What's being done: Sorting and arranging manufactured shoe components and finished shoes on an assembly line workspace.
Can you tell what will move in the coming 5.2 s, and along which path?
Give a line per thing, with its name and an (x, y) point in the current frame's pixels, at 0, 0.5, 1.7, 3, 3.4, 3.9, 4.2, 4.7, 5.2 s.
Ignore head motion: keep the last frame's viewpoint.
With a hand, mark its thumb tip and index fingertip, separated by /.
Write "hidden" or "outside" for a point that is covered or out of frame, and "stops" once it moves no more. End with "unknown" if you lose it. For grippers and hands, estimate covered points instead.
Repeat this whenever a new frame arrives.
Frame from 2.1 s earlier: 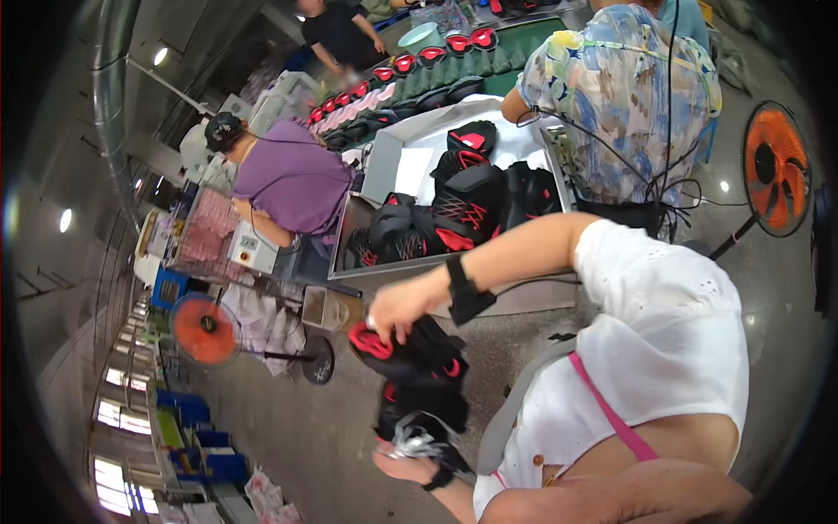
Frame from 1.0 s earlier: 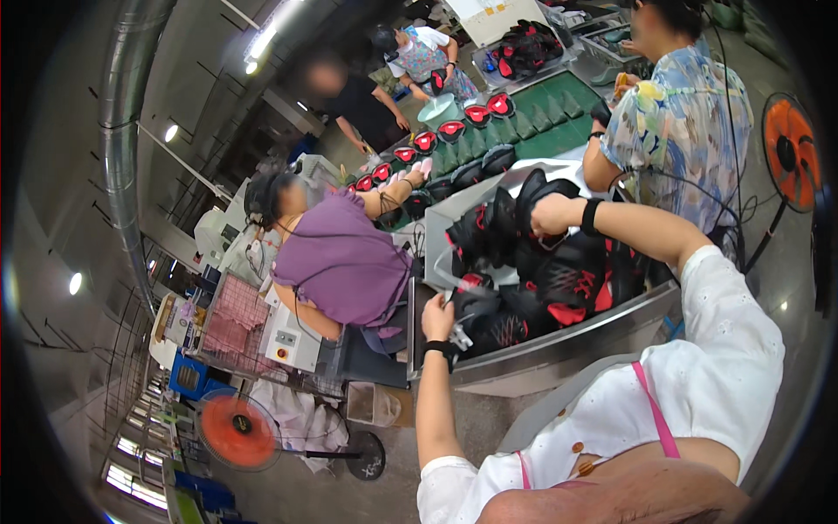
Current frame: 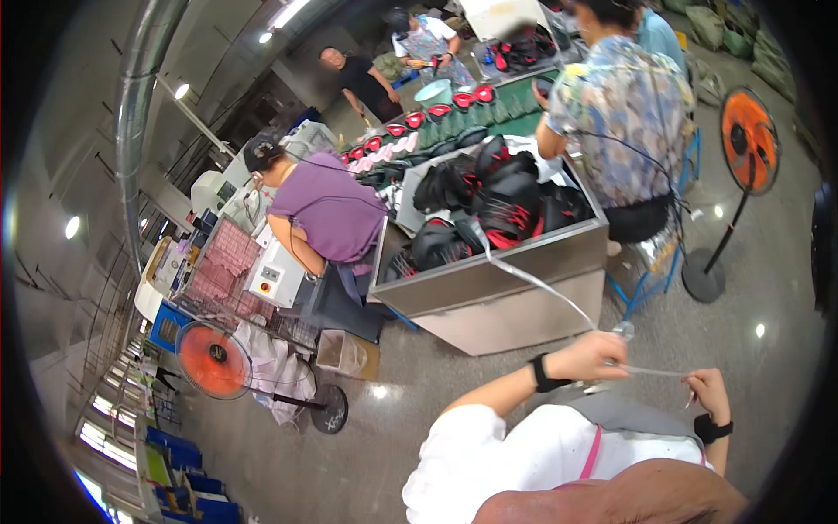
bunch of white plastic strings: (618, 351) (703, 359) (813, 259) (778, 120) (759, 103) (743, 82) (724, 66) (695, 48) (674, 30)
left hand: (616, 374)/(607, 365) (714, 341)/(706, 343) (816, 258)/(812, 259) (778, 122)/(772, 112) (759, 101)/(759, 101) (742, 78)/(742, 81) (730, 61)/(728, 60) (687, 41)/(691, 44) (661, 14)/(666, 19)
right hand: (688, 382)/(683, 385) (727, 366)/(734, 339) (818, 254)/(817, 255) (775, 116)/(775, 118) (761, 104)/(760, 107) (743, 83)/(743, 83) (725, 75)/(725, 76) (697, 49)/(690, 46) (680, 37)/(678, 39)

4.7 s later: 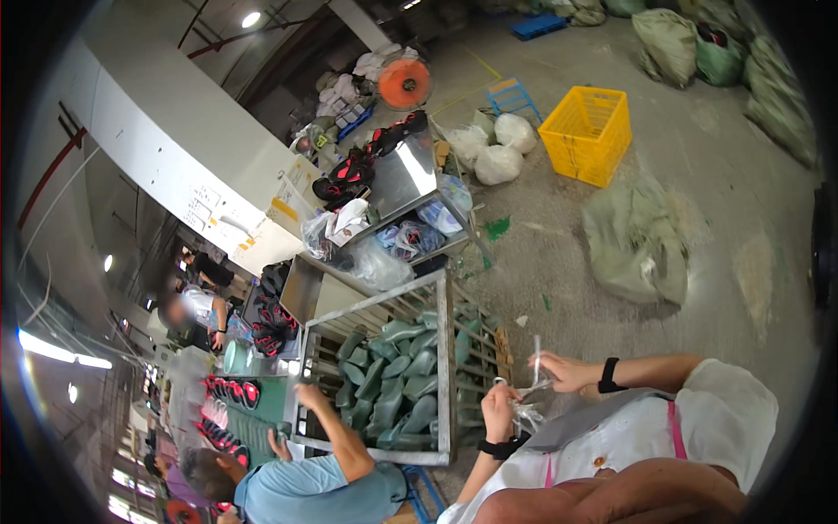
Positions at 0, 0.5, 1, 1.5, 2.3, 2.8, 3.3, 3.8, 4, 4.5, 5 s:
bunch of white plastic strings: (526, 403) (533, 251) (498, 176) (475, 148) hidden hidden hidden hidden hidden hidden hidden
left hand: (502, 387)/(515, 396) (491, 212)/(507, 223) (483, 165)/(492, 169) (472, 144)/(472, 145) (433, 156)/(424, 157) (442, 163)/(417, 169) (445, 157)/(424, 166) (443, 156)/(423, 164) (443, 157)/(423, 163) (445, 156)/(431, 156) (620, 186)/(624, 189)
right hand: (549, 384)/(535, 366) (565, 249)/(560, 249) (502, 180)/(492, 180) (479, 152)/(472, 149) (494, 139)/(497, 140) (464, 124)/(465, 125) (467, 164)/(468, 167) (467, 146)/(466, 149) (465, 141)/(464, 143) (480, 153)/(480, 158) (497, 142)/(498, 145)

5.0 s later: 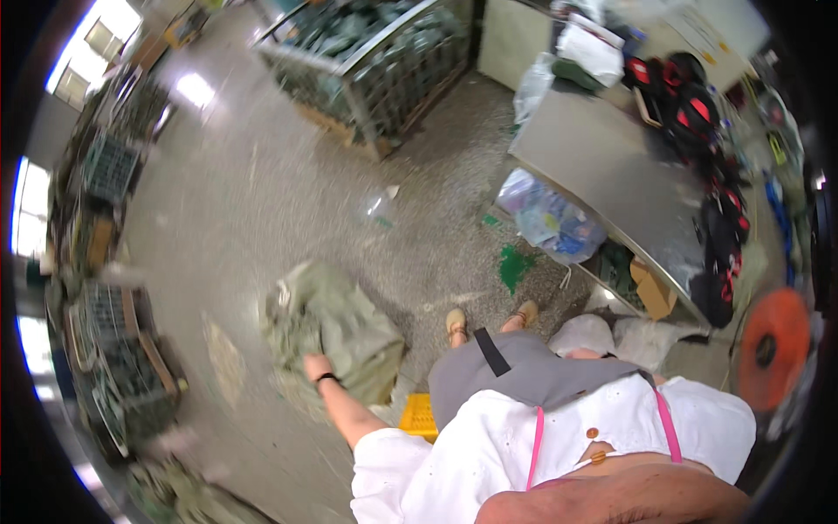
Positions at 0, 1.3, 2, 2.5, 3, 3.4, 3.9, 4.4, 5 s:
green woven sack: (333, 330) (315, 335) (308, 337) (295, 326) (310, 316) (280, 324) (267, 314) (285, 359) (380, 386)
ring bundle of black and red shoe uppers: hidden hidden (309, 327) (309, 327) (309, 327) (335, 355) (341, 354) (207, 396) (462, 285)
left hand: (318, 356)/(317, 356) (351, 364)/(348, 361) (333, 318)/(336, 318) (346, 328)/(350, 328) (365, 403)/(368, 405) (342, 337)/(336, 338) (375, 376)/(364, 366) (209, 459)/(199, 452) (221, 328)/(224, 295)
right hand: (567, 366)/(566, 364) (513, 303)/(513, 300) (405, 346)/(404, 335) (361, 307)/(366, 305) (330, 275)/(334, 273) (350, 289)/(355, 290) (347, 302)/(346, 295) (366, 317)/(357, 305) (458, 295)/(458, 280)

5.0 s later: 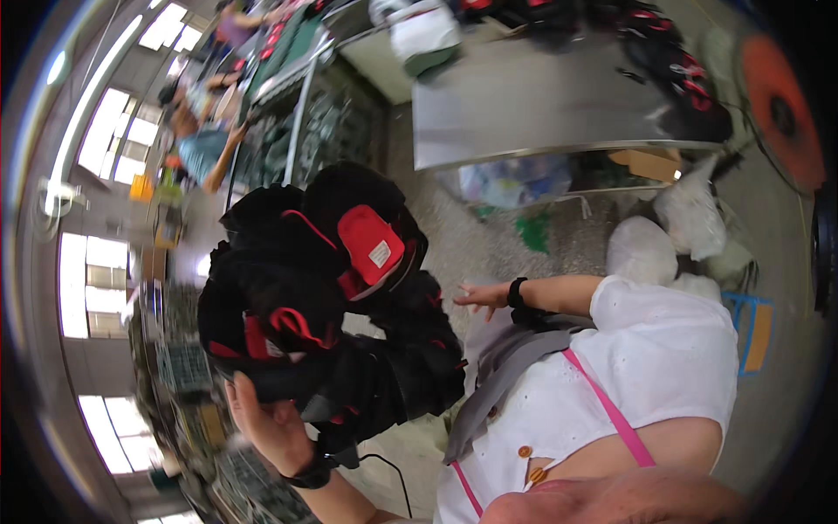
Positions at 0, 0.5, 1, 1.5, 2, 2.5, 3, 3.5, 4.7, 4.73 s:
green woven sack: (395, 397) (477, 333) hidden hidden hidden hidden hidden hidden hidden hidden
ring bundle of black and red shoe uppers: (327, 308) (414, 129) (470, 44) (571, 45) (563, 53) (551, 51) (552, 29) (544, 62) (545, 46) (544, 46)
left hand: (234, 374)/(237, 365) (233, 40)/(260, 37) outside (519, 102)/(522, 67) (538, 109)/(544, 75) (487, 108)/(495, 81) (484, 66)/(488, 53) (529, 62)/(530, 51) (504, 55)/(498, 49) (505, 57)/(499, 52)
right hand: (455, 298)/(459, 285) (530, 157)/(509, 158) (495, 140)/(476, 146) (529, 149)/(526, 146) (616, 118)/(618, 95) (605, 113)/(605, 89) (614, 99)/(606, 91) (528, 37)/(518, 30) (577, 50)/(577, 51) (576, 51)/(577, 52)

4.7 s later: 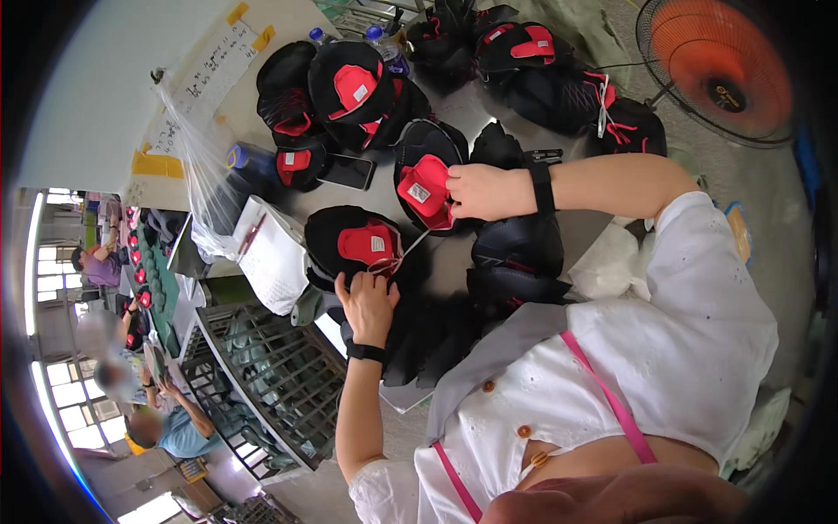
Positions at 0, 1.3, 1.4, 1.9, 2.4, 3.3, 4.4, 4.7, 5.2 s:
ring bundle of black and red shoe uppers: (439, 262) (426, 281) (427, 280) (424, 276) (422, 287) (437, 280) (432, 275) (425, 275) (428, 311)
white tie string: (411, 246) (426, 262) (424, 259) (415, 253) (373, 255) (403, 133) (404, 262) (402, 333) (414, 296)
left hand: (393, 281)/(381, 279) (424, 268)/(405, 260) (422, 269)/(412, 266) (391, 258)/(395, 267) (297, 282)/(321, 289) (360, 231)/(355, 241) (387, 253)/(372, 253) (386, 255)/(370, 258) (355, 240)/(349, 240)
right hand: (468, 209)/(466, 206) (457, 269)/(458, 259) (459, 266)/(460, 258) (453, 253)/(451, 247) (442, 253)/(442, 250) (430, 132)/(437, 144) (381, 270)/(395, 263) (439, 343)/(462, 325) (483, 398)/(480, 377)

